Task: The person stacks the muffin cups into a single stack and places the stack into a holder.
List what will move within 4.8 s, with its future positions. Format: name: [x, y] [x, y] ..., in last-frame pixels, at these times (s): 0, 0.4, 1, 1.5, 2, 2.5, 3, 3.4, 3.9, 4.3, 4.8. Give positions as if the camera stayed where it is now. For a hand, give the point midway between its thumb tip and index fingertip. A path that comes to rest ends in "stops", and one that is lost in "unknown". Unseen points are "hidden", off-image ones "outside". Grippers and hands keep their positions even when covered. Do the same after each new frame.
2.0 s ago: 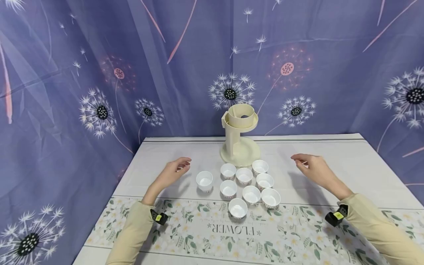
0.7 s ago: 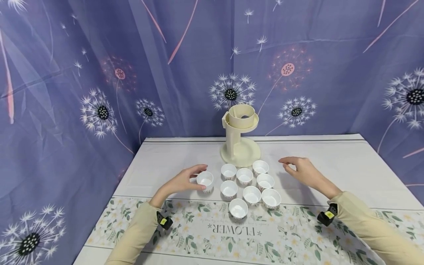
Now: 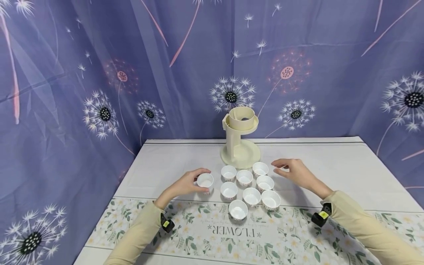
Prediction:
right hand: [276, 167] [271, 168] [262, 167] [257, 168] [252, 167] [245, 166] [243, 167] [240, 167] [239, 169] [237, 168] [234, 170]

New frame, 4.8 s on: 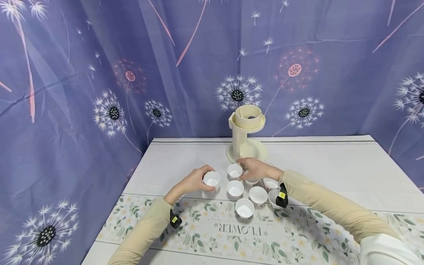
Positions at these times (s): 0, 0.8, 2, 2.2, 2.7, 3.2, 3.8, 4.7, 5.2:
white paper muffin cup: [235, 172] [235, 171] [234, 169] [234, 169] [232, 168] [230, 169] [228, 169] [221, 171] [218, 173]
right hand: [240, 169] [238, 172] [237, 170] [237, 170] [235, 169] [233, 169] [230, 169] [224, 171] [221, 173]

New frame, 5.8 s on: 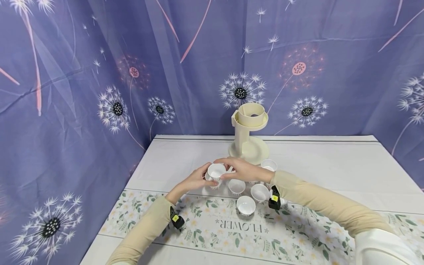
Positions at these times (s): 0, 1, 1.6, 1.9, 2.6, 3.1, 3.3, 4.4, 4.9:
right hand: [219, 170] [221, 175] [229, 175] [234, 173] [242, 169] [244, 171] [244, 173] [240, 182] [239, 184]

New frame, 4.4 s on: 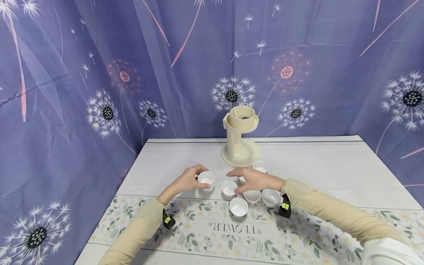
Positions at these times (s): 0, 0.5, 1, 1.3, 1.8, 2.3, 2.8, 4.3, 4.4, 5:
white paper muffin cup: [229, 189] [229, 189] [229, 189] [229, 189] [229, 189] [229, 189] [228, 187] [227, 179] stops
right hand: [232, 183] [232, 186] [231, 188] [230, 189] [231, 188] [229, 188] [229, 187] [228, 179] stops

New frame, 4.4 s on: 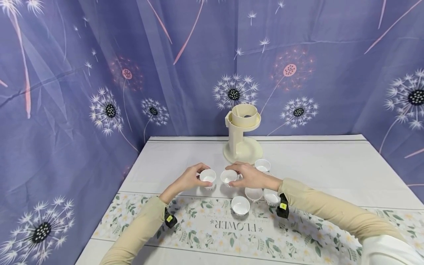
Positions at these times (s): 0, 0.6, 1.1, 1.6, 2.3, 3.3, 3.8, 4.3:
white paper muffin cup: [229, 177] [228, 176] [226, 175] [225, 173] [222, 171] [217, 170] [214, 171] [211, 171]
right hand: [229, 176] [228, 174] [227, 172] [226, 172] [223, 169] [218, 170] [215, 170] [213, 171]

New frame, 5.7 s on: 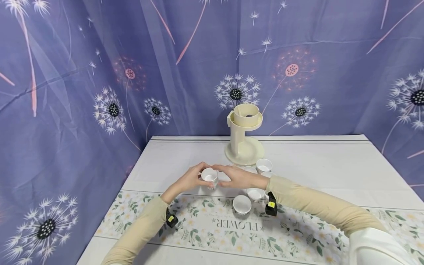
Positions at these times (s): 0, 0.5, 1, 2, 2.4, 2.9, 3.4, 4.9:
white paper muffin cup: [242, 205] [242, 205] [242, 205] [242, 205] [242, 205] [242, 205] [242, 205] [237, 192]
right hand: [217, 175] [217, 175] [223, 173] [232, 184] [235, 190] [239, 201] [240, 207] [234, 193]

